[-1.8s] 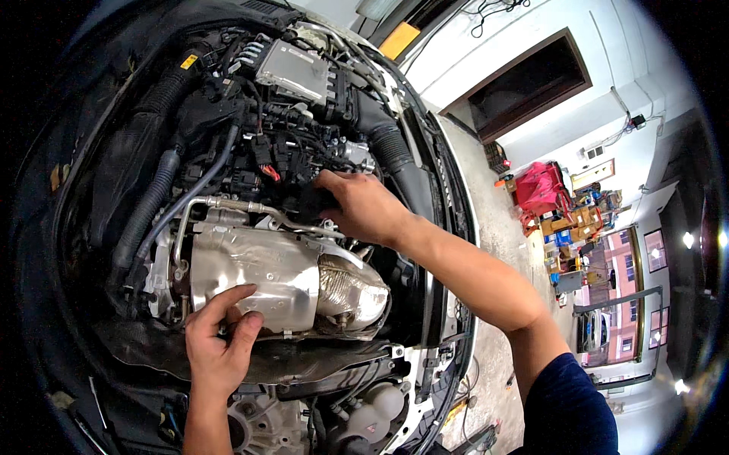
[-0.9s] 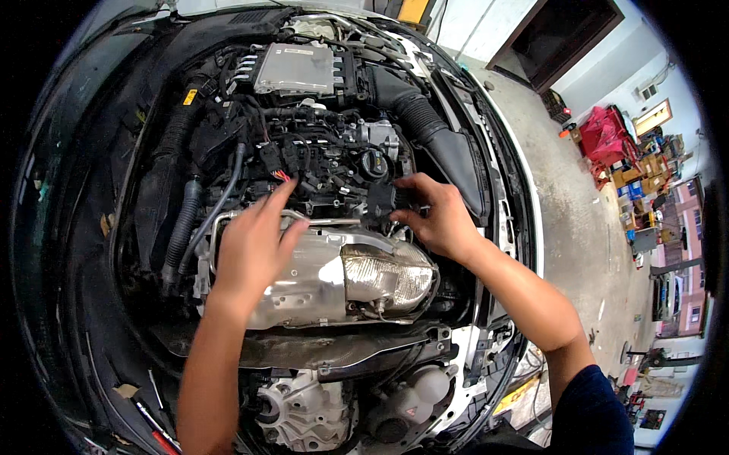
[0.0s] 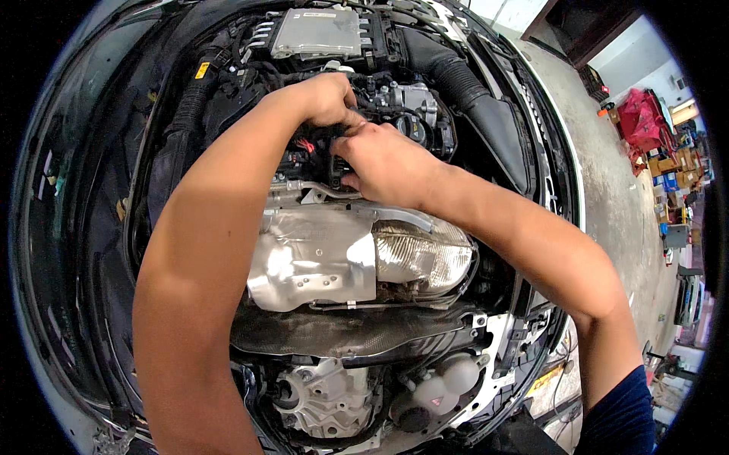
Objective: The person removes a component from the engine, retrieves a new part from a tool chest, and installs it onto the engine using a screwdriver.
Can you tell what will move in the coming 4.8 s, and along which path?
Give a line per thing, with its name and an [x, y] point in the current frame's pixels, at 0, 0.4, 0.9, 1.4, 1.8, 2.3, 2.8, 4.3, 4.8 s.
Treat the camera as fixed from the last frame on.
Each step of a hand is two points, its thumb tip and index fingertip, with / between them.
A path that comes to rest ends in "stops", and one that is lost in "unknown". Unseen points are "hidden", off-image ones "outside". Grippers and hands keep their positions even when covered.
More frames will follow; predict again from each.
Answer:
black ignition coil: [339, 165] [329, 162] [324, 165] [328, 167] [331, 169] [335, 172] stops
left hand: [357, 124]/[347, 111] [365, 117]/[348, 103] [365, 122]/[344, 104] [239, 213]/[237, 210] [181, 261]/[194, 254] [190, 270]/[203, 263] [188, 273]/[206, 262] [190, 279]/[211, 270] [192, 277]/[212, 270]
right hand: [353, 179]/[348, 159] [353, 174]/[354, 156] [354, 177]/[354, 168] [347, 173]/[341, 165] [364, 180]/[355, 170] [354, 187]/[353, 165] [360, 187]/[358, 164] [355, 190]/[360, 167] [357, 192]/[356, 172]

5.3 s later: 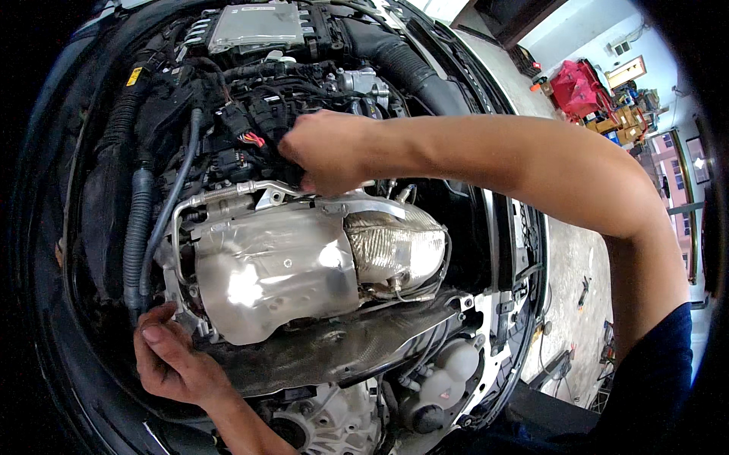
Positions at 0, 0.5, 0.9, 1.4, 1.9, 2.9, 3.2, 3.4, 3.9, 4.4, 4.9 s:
black ignition coil: [289, 171] [294, 170] [295, 168] hidden hidden [175, 189] [114, 329] [128, 346] [160, 353] [129, 299] [116, 326]
left hand: [142, 322]/[166, 308] [142, 322]/[164, 307] [158, 300]/[160, 284] [304, 169]/[288, 160] [314, 177]/[271, 168] [145, 201]/[165, 233] [105, 368]/[131, 320] [118, 391]/[141, 306] [136, 399]/[153, 326] [133, 338]/[169, 298] [122, 354]/[129, 310]
right hand: [316, 184]/[314, 163] [316, 182]/[314, 166] [321, 182]/[334, 169] [502, 303]/[510, 289] [466, 340]/[476, 323] [472, 329]/[488, 311] [407, 173]/[406, 157] [310, 139]/[283, 125] [330, 147]/[315, 117] outside outside

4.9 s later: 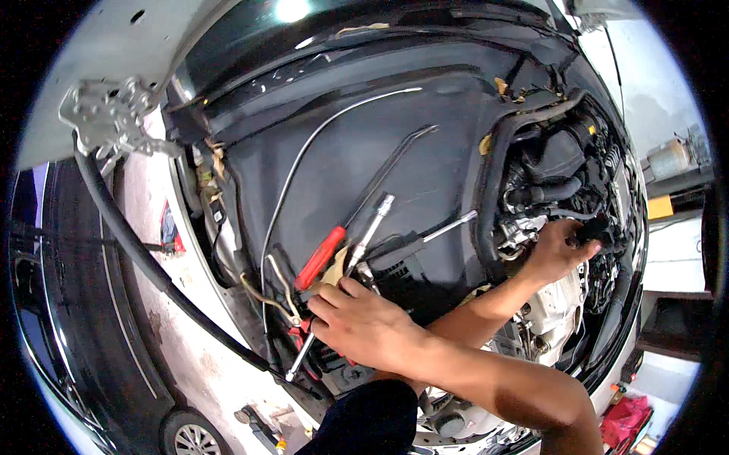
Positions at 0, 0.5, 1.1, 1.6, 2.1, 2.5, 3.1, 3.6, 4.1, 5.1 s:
black ignition coil: [592, 233] [585, 235] [567, 228] [566, 241] [555, 236] [555, 237] [556, 234] [564, 242] [561, 240] [566, 246]
red-handled pry tool: [345, 224] [345, 227] [571, 313] [648, 344] [624, 317] [619, 311] [619, 313] [617, 310] stops
left hand: [602, 251]/[593, 239] [593, 245]/[588, 239] [557, 234]/[545, 226] [564, 246]/[552, 233] [555, 241]/[537, 220] [557, 244]/[538, 220] [555, 240]/[540, 220] [565, 247]/[548, 227] [563, 245]/[543, 224] [570, 251]/[549, 230]
right hand: [335, 332]/[327, 322] [293, 284]/[299, 284] [578, 187]/[571, 173] [648, 360]/[650, 346] [626, 337]/[625, 323] [619, 338]/[618, 327] [620, 344]/[618, 319] [620, 337]/[617, 316] [620, 335]/[616, 318] [596, 335]/[595, 331]

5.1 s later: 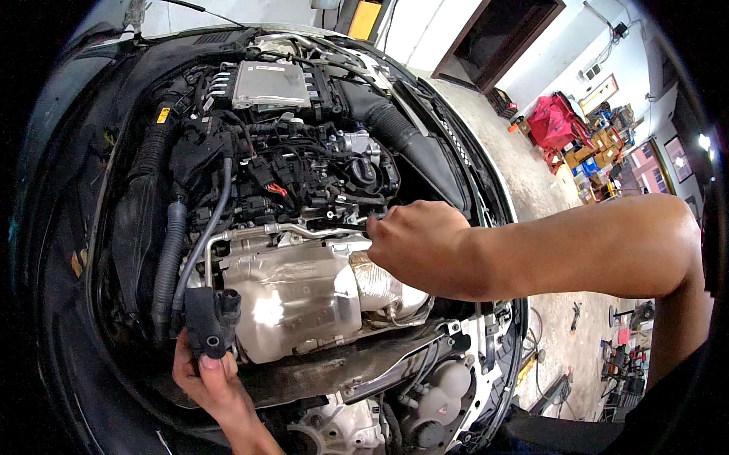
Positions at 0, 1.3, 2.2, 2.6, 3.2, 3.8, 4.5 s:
black ignition coil: [211, 318] [202, 305] [288, 308] [337, 199] [353, 199] [366, 193] [316, 208]
red-handled pry tool: [360, 226] outside outside stops
left hand: [203, 345]/[196, 319] [175, 323]/[226, 320] [278, 335]/[300, 358] [277, 327]/[294, 317] [258, 336]/[267, 324] [310, 215]/[294, 198] [325, 160]/[300, 163]
right hand: [404, 260]/[398, 252] outside [313, 333]/[315, 275] [363, 202]/[346, 171] [368, 214]/[348, 190] [381, 205]/[373, 181] [332, 217]/[319, 195]

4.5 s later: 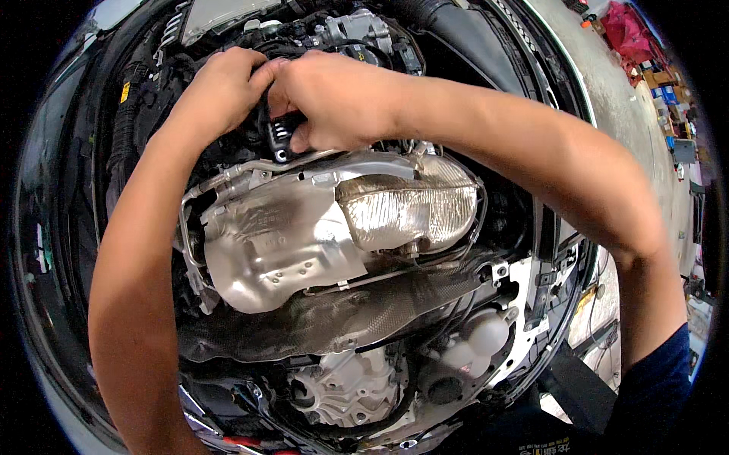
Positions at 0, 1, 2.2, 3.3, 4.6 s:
black ignition coil: [280, 133] [426, 95] [251, 141] [273, 143] hidden
left hand: [287, 64]/[265, 76] [282, 130]/[275, 106] [267, 86]/[265, 66] [264, 123]/[237, 125] [287, 142]/[232, 158]
right hand: [305, 140]/[282, 114] [451, 106]/[451, 76] [300, 147]/[294, 132] [303, 141]/[297, 134] [541, 236]/[549, 221]

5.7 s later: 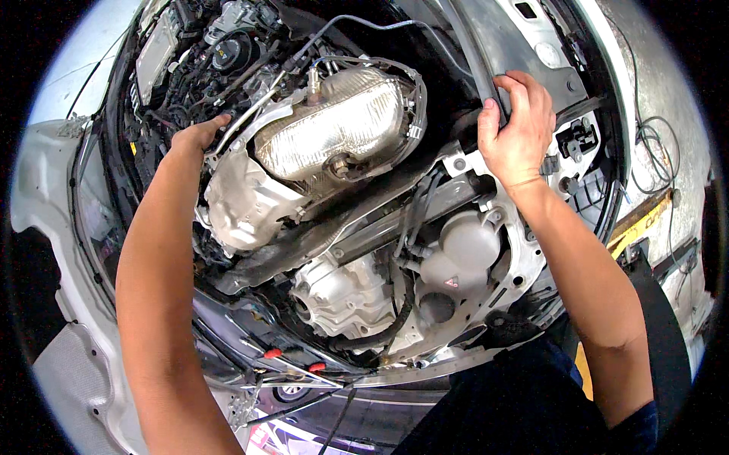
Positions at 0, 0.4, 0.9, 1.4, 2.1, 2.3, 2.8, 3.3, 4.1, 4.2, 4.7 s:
left hand: [224, 120]/[210, 137] [224, 119]/[204, 138] [223, 122]/[206, 139] [233, 116]/[202, 142] [234, 121]/[198, 145] [233, 115]/[203, 144] [235, 123]/[209, 142] [233, 122]/[205, 146] [234, 128]/[212, 137] [233, 131]/[212, 140] [234, 135]/[214, 154]

